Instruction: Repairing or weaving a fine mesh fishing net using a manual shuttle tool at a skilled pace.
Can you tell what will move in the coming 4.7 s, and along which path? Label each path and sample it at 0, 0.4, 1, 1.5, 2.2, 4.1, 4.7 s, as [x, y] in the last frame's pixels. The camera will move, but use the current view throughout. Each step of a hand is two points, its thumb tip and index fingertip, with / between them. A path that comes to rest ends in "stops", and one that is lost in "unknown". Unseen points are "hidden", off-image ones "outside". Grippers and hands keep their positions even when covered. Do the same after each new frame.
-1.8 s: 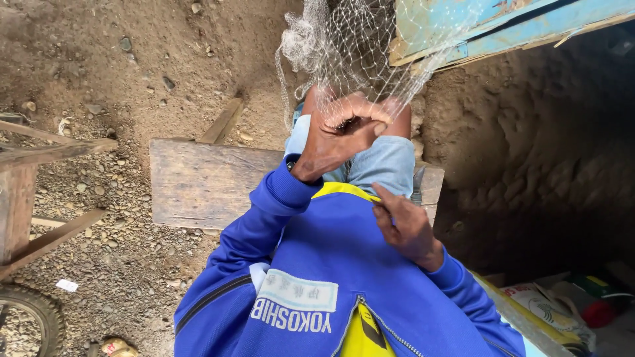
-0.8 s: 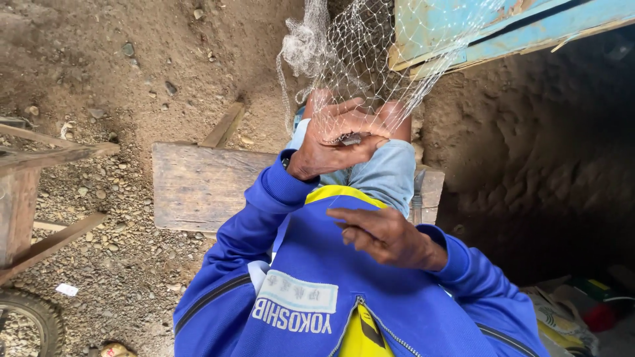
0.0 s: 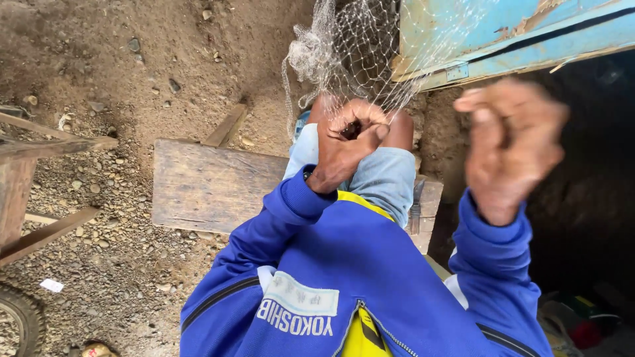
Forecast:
wooden netting shuttle: hidden [446, 102] [434, 92] [382, 186] hidden hidden [408, 152]
left hand: [384, 126]/[383, 128] [397, 128]/[394, 124] [397, 123]/[394, 119] [392, 113]/[390, 114] [389, 102]/[392, 100] [384, 115]/[386, 111] [379, 104]/[386, 100]
right hand: [485, 108]/[481, 95] [411, 112]/[411, 112] [404, 114]/[406, 107] [381, 219]/[382, 226] [395, 211]/[382, 194] unknown

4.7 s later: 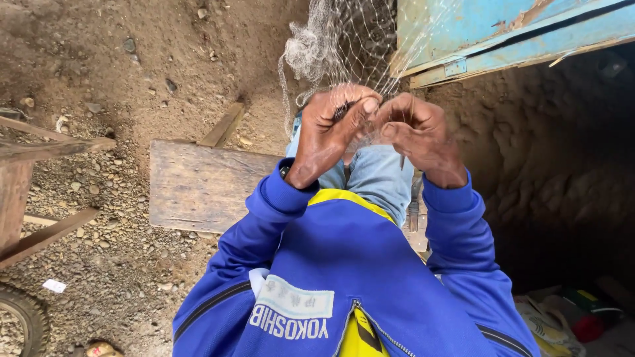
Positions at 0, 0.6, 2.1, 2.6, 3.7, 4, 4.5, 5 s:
white mesh fishing net: [361, 50] [355, 51] [372, 47] [374, 47] [377, 48] [372, 50] [364, 50] [373, 53]
wooden netting shuttle: [404, 151] [399, 136] [601, 157] hidden [401, 127] [393, 130] [476, 179] [461, 146]
left hand: [372, 103]/[378, 99] [344, 88]/[351, 87] [387, 112]/[390, 101] [389, 106]/[395, 95] [390, 108]/[396, 99] [386, 106]/[391, 102] [373, 98]/[381, 108] [402, 137]/[391, 105]
right hand: [380, 129]/[378, 117] [370, 129]/[375, 132] [615, 183]/[618, 183] [362, 217]/[343, 211] [401, 145]/[397, 133] [394, 152]/[382, 150] [505, 219]/[511, 207] [402, 143]/[410, 122]

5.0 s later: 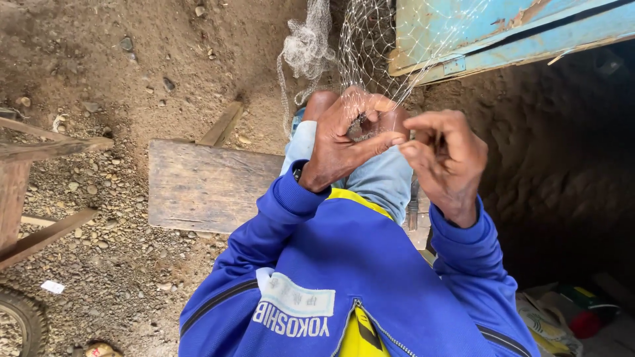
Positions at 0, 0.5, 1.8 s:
wooden netting shuttle: [460, 145] [447, 117] [468, 105]
left hand: [402, 136]/[390, 104] [388, 119]/[386, 101] [380, 110]/[383, 115]
right hand: [402, 141]/[410, 121] [431, 109]/[418, 111] [462, 86]/[445, 83]

